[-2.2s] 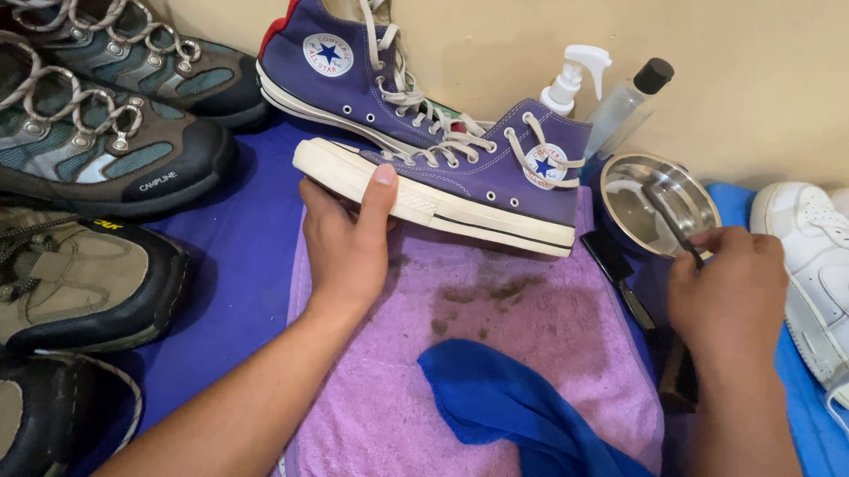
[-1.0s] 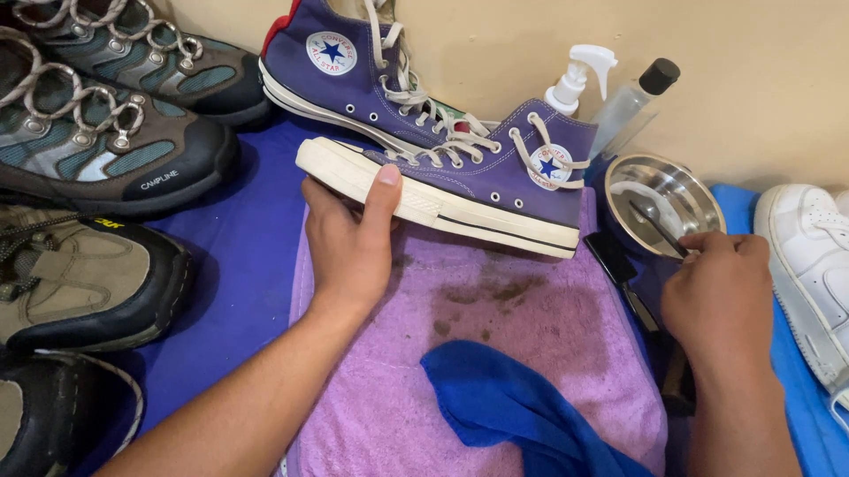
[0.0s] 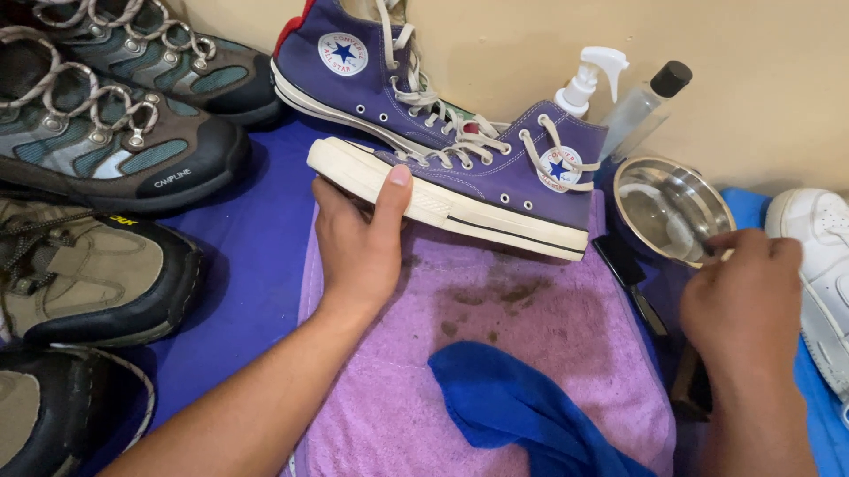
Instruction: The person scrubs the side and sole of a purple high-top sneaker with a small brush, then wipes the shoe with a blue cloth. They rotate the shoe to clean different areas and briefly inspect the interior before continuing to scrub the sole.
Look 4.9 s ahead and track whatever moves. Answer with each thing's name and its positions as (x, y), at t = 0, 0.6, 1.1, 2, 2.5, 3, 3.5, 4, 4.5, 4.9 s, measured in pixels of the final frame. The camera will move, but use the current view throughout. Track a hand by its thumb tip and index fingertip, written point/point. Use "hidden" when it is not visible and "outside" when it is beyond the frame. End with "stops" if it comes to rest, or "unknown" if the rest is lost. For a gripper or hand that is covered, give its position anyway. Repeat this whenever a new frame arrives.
black toothbrush: (700, 236) (694, 241) (716, 245) (723, 216) (610, 249) (596, 256) (613, 252) (595, 253) (601, 256) (603, 256)
right hand: (720, 268)/(718, 239) (712, 277)/(707, 245) (717, 272)/(729, 240) (729, 251)/(733, 238) (636, 260)/(622, 267) (610, 253)/(636, 290) (626, 249)/(648, 284) (604, 252)/(623, 284) (612, 256)/(624, 281) (617, 258)/(620, 272)

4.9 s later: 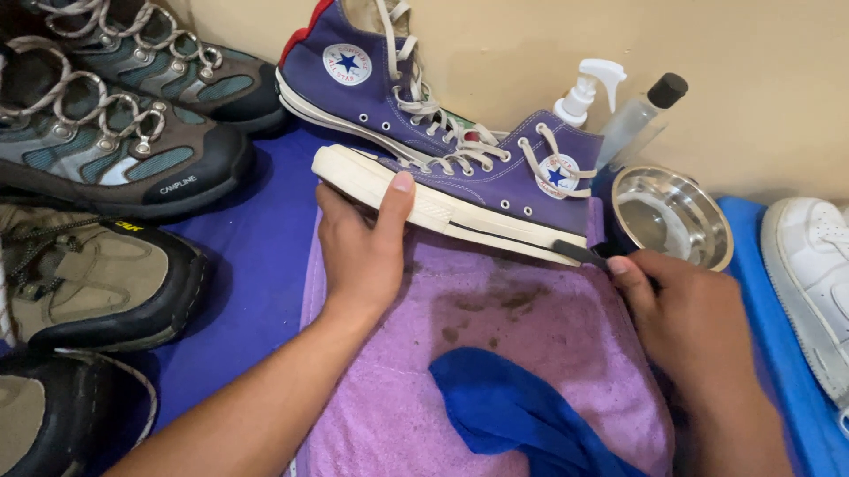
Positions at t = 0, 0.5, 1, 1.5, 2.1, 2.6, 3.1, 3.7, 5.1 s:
black toothbrush: (602, 261) (589, 259) (546, 249) (571, 257) (541, 249) (528, 244) (547, 255) (509, 254) (514, 257)
right hand: (616, 264)/(619, 277) (598, 260)/(609, 271) (556, 248)/(590, 255) (579, 256)/(604, 272) (543, 255)/(583, 263) (529, 251)/(568, 263) (550, 260)/(593, 260) (514, 256)/(535, 271) (533, 264)/(536, 269)

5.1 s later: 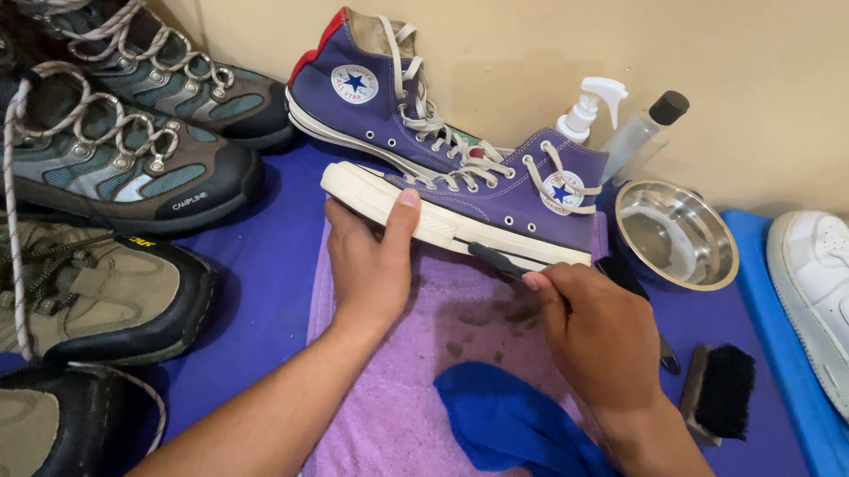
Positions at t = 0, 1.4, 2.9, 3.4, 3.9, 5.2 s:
black toothbrush: (517, 272) (511, 270) (503, 270) (504, 270) (491, 287) (502, 273)
right hand: (537, 279)/(540, 283) (532, 278)/(531, 278) (521, 279)/(524, 287) (519, 284)/(528, 301) (501, 295)/(522, 321) (516, 291)/(518, 304)

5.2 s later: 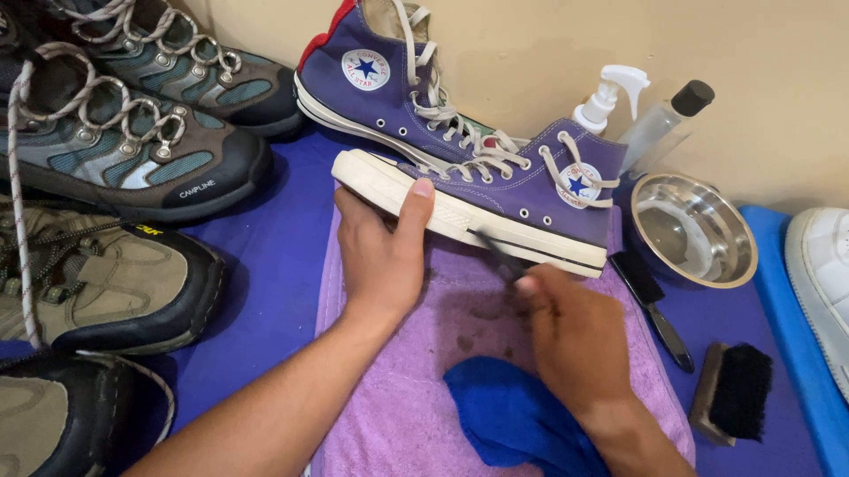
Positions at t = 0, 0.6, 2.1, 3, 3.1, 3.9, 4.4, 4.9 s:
black toothbrush: (515, 266) (520, 267) (436, 352) stops
blue cloth: (517, 419) (517, 419) (498, 419) (705, 369) (628, 365) (494, 344) (512, 352) (475, 342)
right hand: (527, 286)/(529, 298) (531, 281)/(528, 304) (481, 386)/(486, 352) (790, 366)/(794, 341) (683, 344)/(742, 339) (458, 313)/(486, 237) (515, 301)/(589, 250) (442, 311)/(484, 229)

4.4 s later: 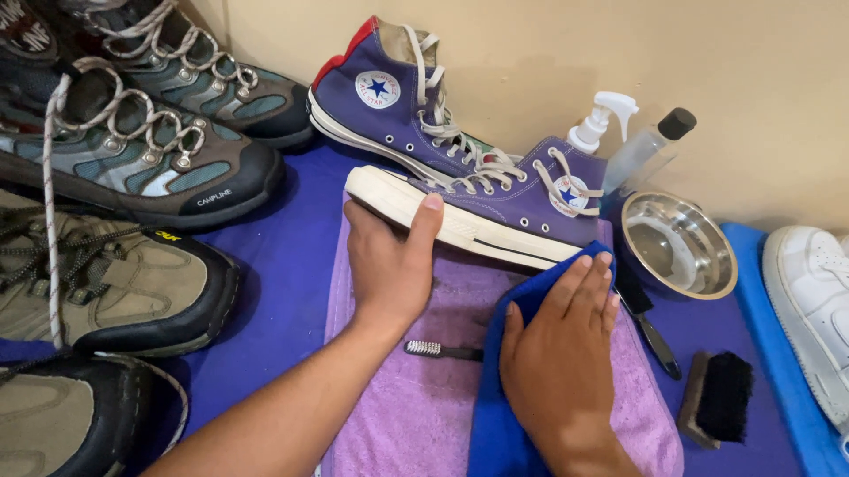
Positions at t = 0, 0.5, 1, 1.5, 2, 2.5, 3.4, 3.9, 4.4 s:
blue cloth: (511, 358) (479, 347) (509, 362) (497, 352) (490, 347) (495, 352) (481, 363) (486, 363) (521, 388)
left hand: (431, 201)/(383, 198) (430, 203)/(385, 197) (428, 204)/(386, 191) (426, 204)/(386, 200) (428, 204)/(387, 197) (402, 196)/(387, 193) (445, 215)/(395, 198) (443, 214)/(395, 198) (403, 197)/(394, 184)
right hand: (514, 309)/(584, 261) (447, 317)/(488, 240) (505, 317)/(587, 268) (485, 310)/(526, 253) (491, 309)/(517, 244) (524, 284)/(506, 234) (488, 285)/(491, 235) (506, 288)/(488, 262) (591, 335)/(561, 312)

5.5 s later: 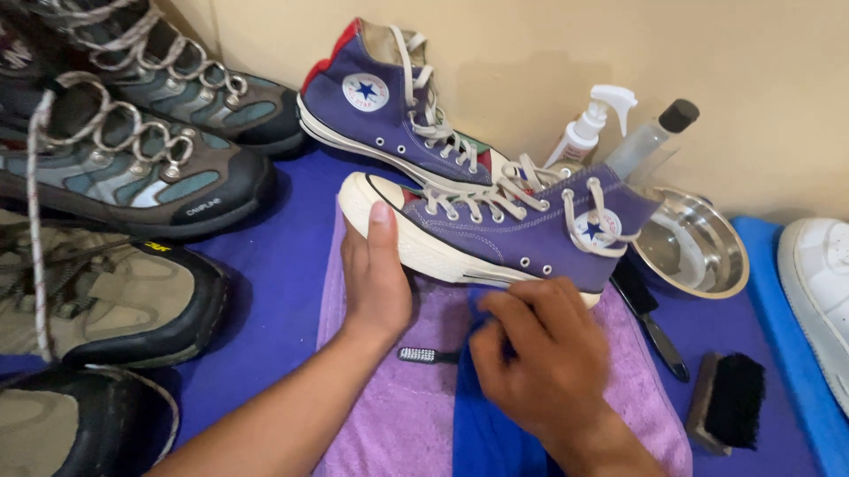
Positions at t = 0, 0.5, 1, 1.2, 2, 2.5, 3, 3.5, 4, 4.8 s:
purple high-top sneaker: (511, 236) (501, 241) (492, 244) (494, 242) (530, 254) (592, 239) (577, 285) (527, 261) (507, 261) (477, 218)
blue cloth: (484, 404) (507, 435) outside outside outside stops
left hand: (376, 211)/(394, 188) (369, 204)/(389, 191) (364, 197)/(374, 191) (364, 195)/(372, 190) (341, 177)/(380, 189) (401, 183)/(454, 176) (485, 273)/(530, 269) (463, 248)/(531, 266) (447, 235)/(531, 259) (432, 220)/(492, 251)
right hand: (503, 311)/(485, 302) (582, 430)/(546, 427) outside outside/(595, 471) (769, 292)/(614, 238) (706, 307)/(660, 218) (735, 408)/(608, 266) (588, 367)/(540, 243) (613, 332)/(587, 240) (504, 335)/(480, 335)

